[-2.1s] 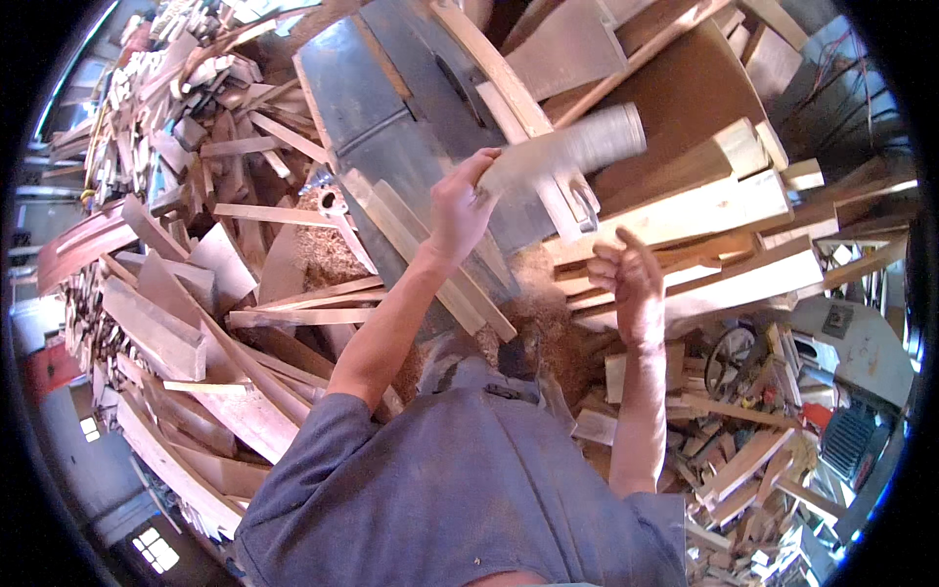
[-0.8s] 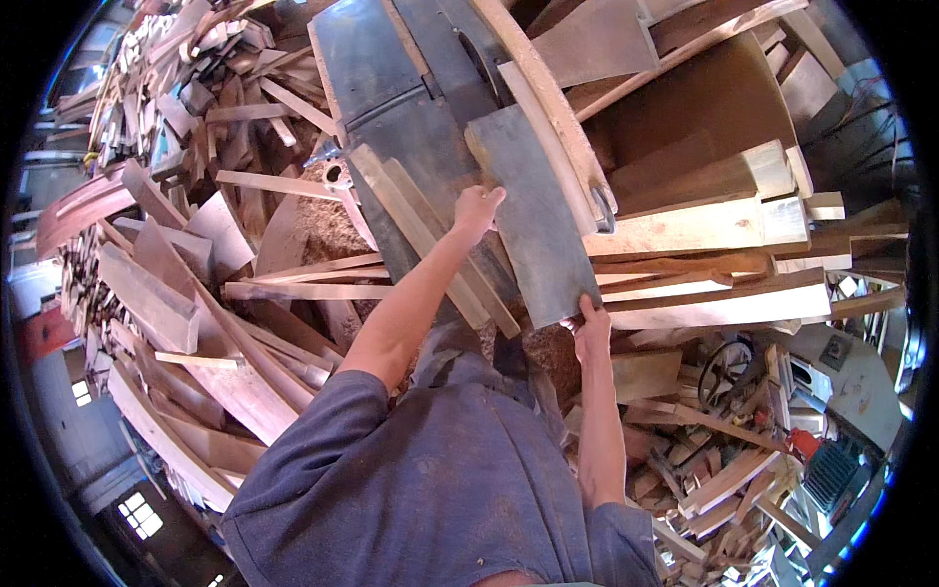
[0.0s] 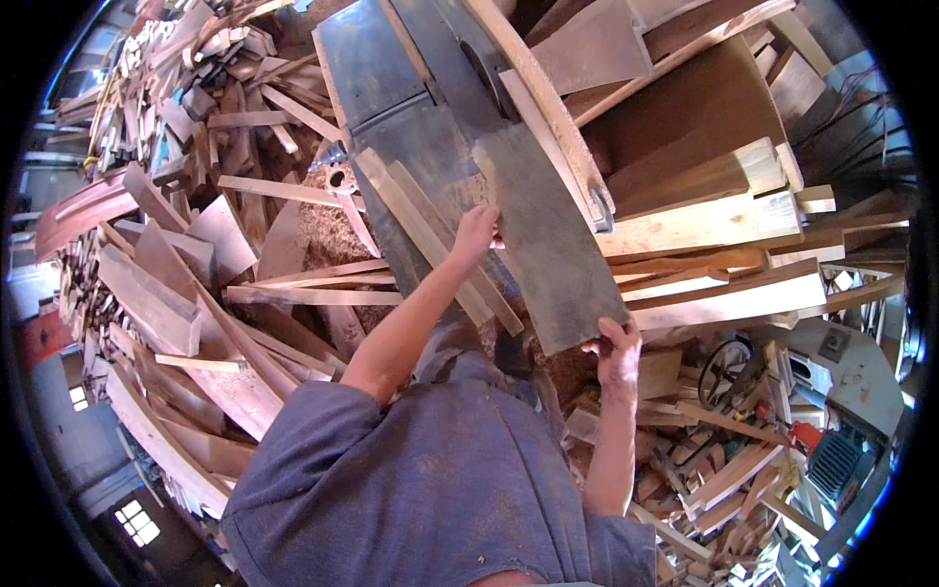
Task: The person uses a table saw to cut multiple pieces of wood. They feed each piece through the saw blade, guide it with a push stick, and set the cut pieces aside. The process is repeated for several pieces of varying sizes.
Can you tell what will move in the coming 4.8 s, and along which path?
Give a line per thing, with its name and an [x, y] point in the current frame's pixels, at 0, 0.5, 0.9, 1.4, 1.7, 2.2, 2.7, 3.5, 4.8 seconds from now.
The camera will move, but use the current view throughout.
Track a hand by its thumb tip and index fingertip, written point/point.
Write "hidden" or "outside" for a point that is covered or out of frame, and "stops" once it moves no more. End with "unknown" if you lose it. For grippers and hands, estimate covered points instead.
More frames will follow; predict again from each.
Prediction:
wide grey-brown wooden board: [549, 238] [531, 165] [410, 213] [469, 235] [507, 235] [546, 267] [566, 269] [545, 205] [536, 181]
long pale wooden push stick: [549, 147] [549, 147] [553, 148] [582, 328] [625, 356] [665, 344] [683, 340] [620, 227] [628, 195]
left hand: [499, 211]/[499, 217] [496, 217]/[489, 195] [356, 187]/[369, 178] [415, 195]/[437, 195] [463, 184]/[477, 194] [509, 219]/[523, 225] [548, 267]/[530, 237] [534, 218]/[520, 192] [527, 191]/[511, 173]
right hand: [603, 319]/[604, 303] [603, 250]/[617, 240] [592, 219]/[588, 226] [582, 408]/[574, 394] [598, 448]/[596, 439] [609, 375]/[612, 375] [610, 368]/[619, 374] [580, 314]/[601, 311] [578, 284]/[593, 281]

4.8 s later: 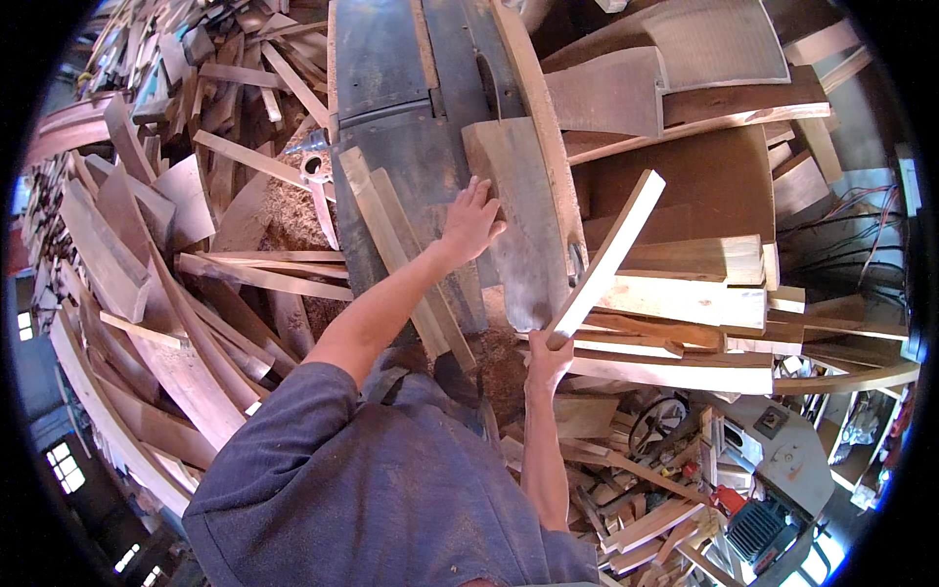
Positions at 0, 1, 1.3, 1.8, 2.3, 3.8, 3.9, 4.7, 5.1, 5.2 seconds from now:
wide grey-brown wooden board: [516, 220] [514, 200] [512, 191] [509, 180] [509, 170] [508, 164] [508, 164] [505, 147] [502, 139] [501, 138]
long pale wooden push stick: [606, 258] [600, 233] [597, 223] [592, 208] [589, 198] [569, 349] [569, 349] [566, 332] [567, 322] [567, 320]
left hand: [504, 228]/[492, 206] [504, 263]/[496, 227] [502, 256]/[495, 219] [501, 243]/[492, 206] [499, 233]/[489, 195] [496, 219]/[487, 182] [495, 217]/[486, 182] [493, 200]/[484, 163] [492, 189]/[481, 154] [491, 188]/[481, 153]
right hand: [535, 332]/[550, 330] [532, 308]/[547, 304] [530, 301]/[545, 298] [529, 288]/[544, 285] [528, 278]/[543, 274] [570, 436]/[582, 419] [570, 434]/[582, 417] [568, 419]/[580, 401] [569, 411]/[582, 393] [569, 410]/[582, 392]

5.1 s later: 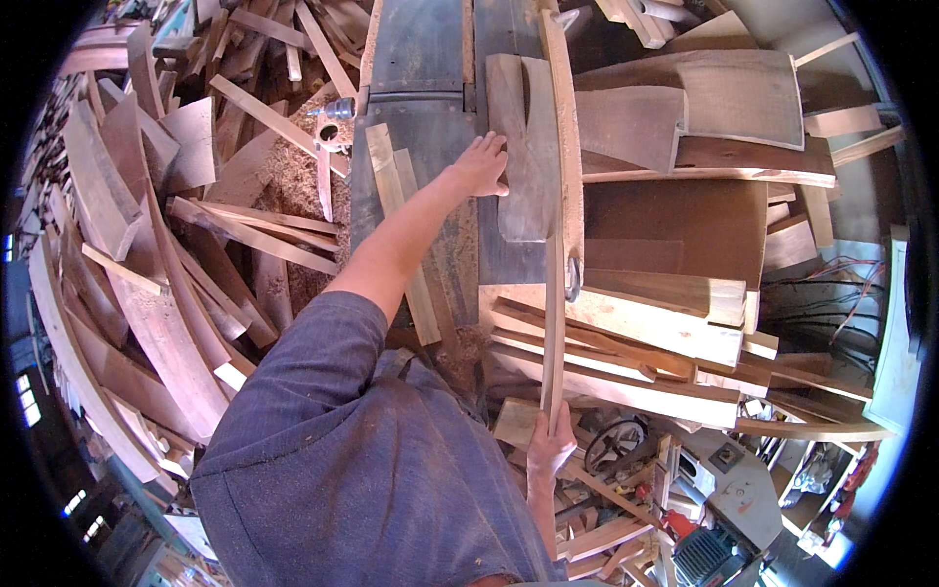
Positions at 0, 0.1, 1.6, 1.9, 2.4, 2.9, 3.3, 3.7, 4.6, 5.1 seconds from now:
wide grey-brown wooden board: [522, 145] [522, 145] [521, 120] [521, 116] [521, 106] [521, 97] [520, 88] [520, 82] outside outside
long pale wooden push stick: [555, 330] [555, 329] [555, 297] [554, 290] [553, 276] [552, 262] [553, 247] [553, 233] [570, 122] [604, 78]
left hand: [503, 191]/[499, 155] [502, 190]/[499, 154] [501, 161]/[497, 124] [501, 154]/[498, 117] [502, 143]/[497, 107] [501, 132]/[499, 100] [501, 121]/[499, 94] [502, 106]/[497, 82] [269, 258]/[251, 242] [381, 43]/[377, 27]
right hand: [544, 416]/[559, 400] [544, 415]/[559, 399] [541, 386]/[559, 366] [543, 376]/[560, 359] [541, 362]/[560, 344] [541, 349]/[560, 330] [542, 333]/[562, 315] [544, 317]/[563, 300] [581, 176]/[593, 164] [634, 138]/[644, 129]

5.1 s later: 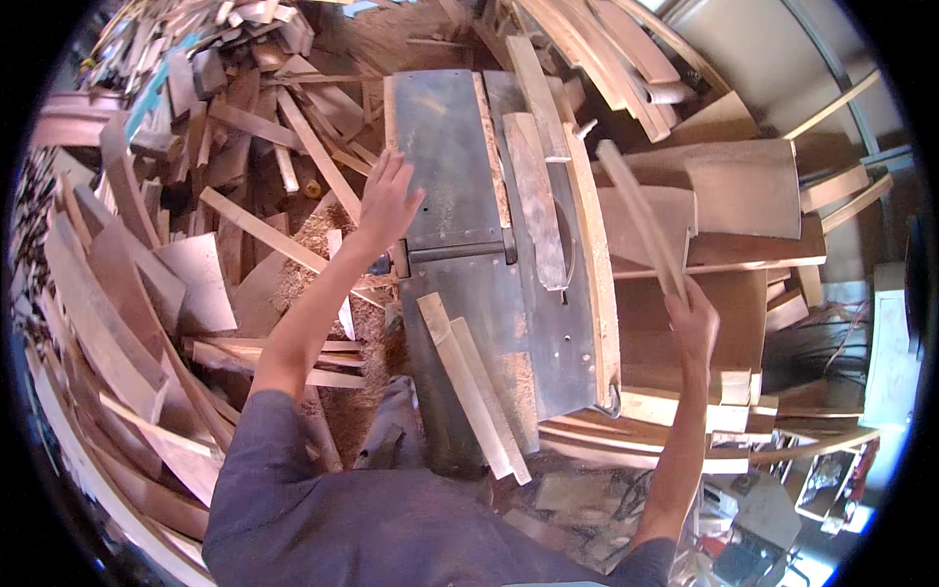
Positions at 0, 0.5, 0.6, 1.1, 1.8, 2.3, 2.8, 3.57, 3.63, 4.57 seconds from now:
tapered wooden offcut: [536, 200] [537, 198] [544, 203] [536, 208] [501, 266] [508, 529] [582, 555] [415, 568] [409, 566] hidden
long pale wooden push stick: [644, 223] [628, 513] [610, 528] [595, 540] [525, 401] [520, 392] stops
left hand: [419, 191]/[411, 169] [515, 134]/[502, 123] [531, 135]/[515, 119] [532, 132]/[517, 118] [379, 98]/[373, 59] [573, 477]/[617, 460] [622, 574]/[638, 549] [458, 528]/[471, 511] [455, 529]/[469, 512] [439, 522]/[450, 502]
right hand: [676, 298]/[682, 281] [591, 532]/[610, 533] [573, 540]/[590, 543] [546, 565]/[560, 571] [510, 471]/[533, 460] [484, 533]/[471, 505] [497, 581]/[495, 573] [403, 561]/[395, 552] [401, 559]/[393, 550] [389, 531]/[386, 535]

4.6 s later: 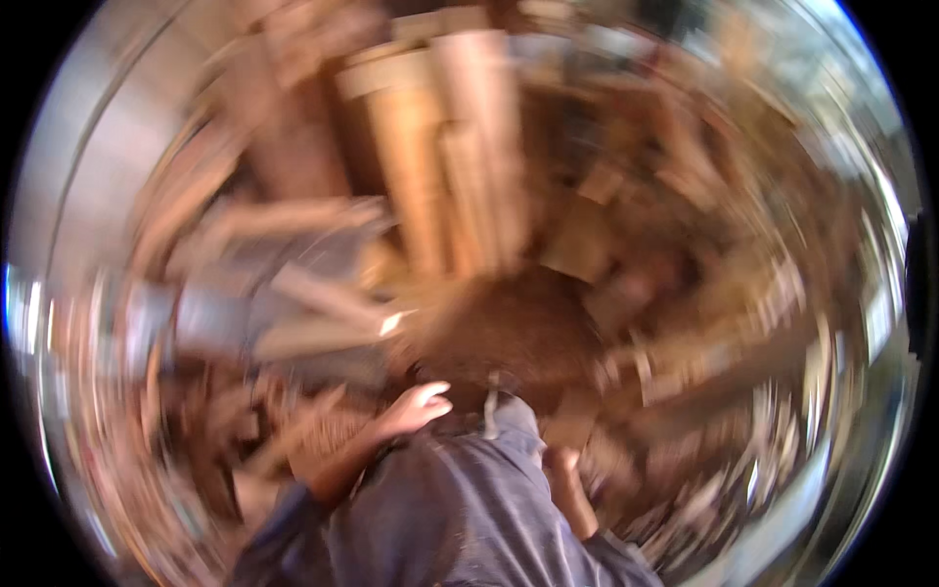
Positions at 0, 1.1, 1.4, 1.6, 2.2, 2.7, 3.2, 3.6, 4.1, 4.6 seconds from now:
wide grey-brown wooden board: [198, 246] [198, 246] [205, 252] [213, 249] [179, 320] [256, 412] [346, 512] [404, 546] [330, 518] [354, 531]
long pale wooden push stick: [335, 299] [335, 299] [335, 299] [335, 299] [335, 299] [355, 275] stops
narrow tan wooden strip: [335, 328] [335, 328] [335, 328] [335, 328] [335, 328] [335, 328] [335, 328] [341, 311] [312, 354] [357, 506]
left hand: [444, 408]/[440, 388] [213, 262]/[208, 269] [214, 242]/[206, 252] [215, 239]/[205, 250] [174, 337]/[182, 330] [265, 427]/[278, 414] [362, 515]/[368, 503] [413, 548]/[415, 533] [353, 504]/[353, 492] [363, 495]/[369, 489]
right hand: [559, 454]/[561, 459] [494, 350]/[495, 353] [483, 344]/[488, 342] [475, 348]/[483, 342] [383, 329]/[386, 302] [404, 285]/[397, 265] [384, 315]/[367, 302] [412, 312]/[397, 293] [390, 361]/[385, 353] [421, 442]/[382, 446]

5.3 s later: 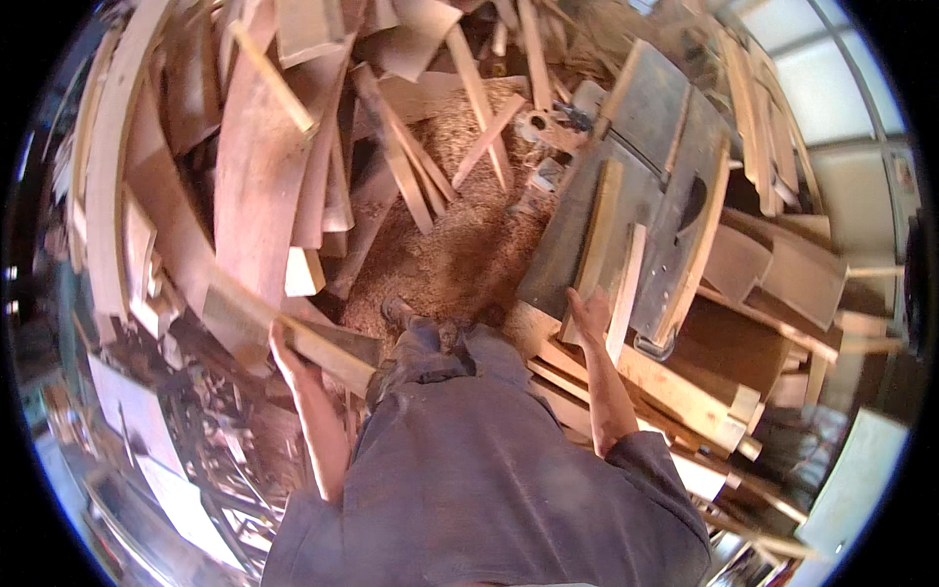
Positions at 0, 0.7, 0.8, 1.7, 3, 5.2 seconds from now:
wide grey-brown wooden board: [291, 338] [245, 322] [243, 326] [295, 436] [236, 377] [210, 291]
long pale wooden push stick: [625, 293] [625, 293] [625, 293] hidden [309, 129] [576, 269]
narrow tan wooden strip: [323, 352] [244, 310] [239, 317] [278, 431] [229, 371] [213, 286]
narrow tan wooden strip: [593, 249] [510, 216] [438, 174] [259, 110] [247, 66] [247, 66]
left hand: [273, 321]/[287, 312] [222, 310]/[238, 302] [223, 315]/[238, 306] [268, 443]/[277, 428] [224, 378]/[239, 365] [191, 281]/[203, 269]
right hand: [573, 293]/[594, 288] [508, 287]/[520, 275] [469, 266]/[479, 249] [246, 145]/[261, 120] [326, 182]/[342, 153] [576, 275]/[595, 267]

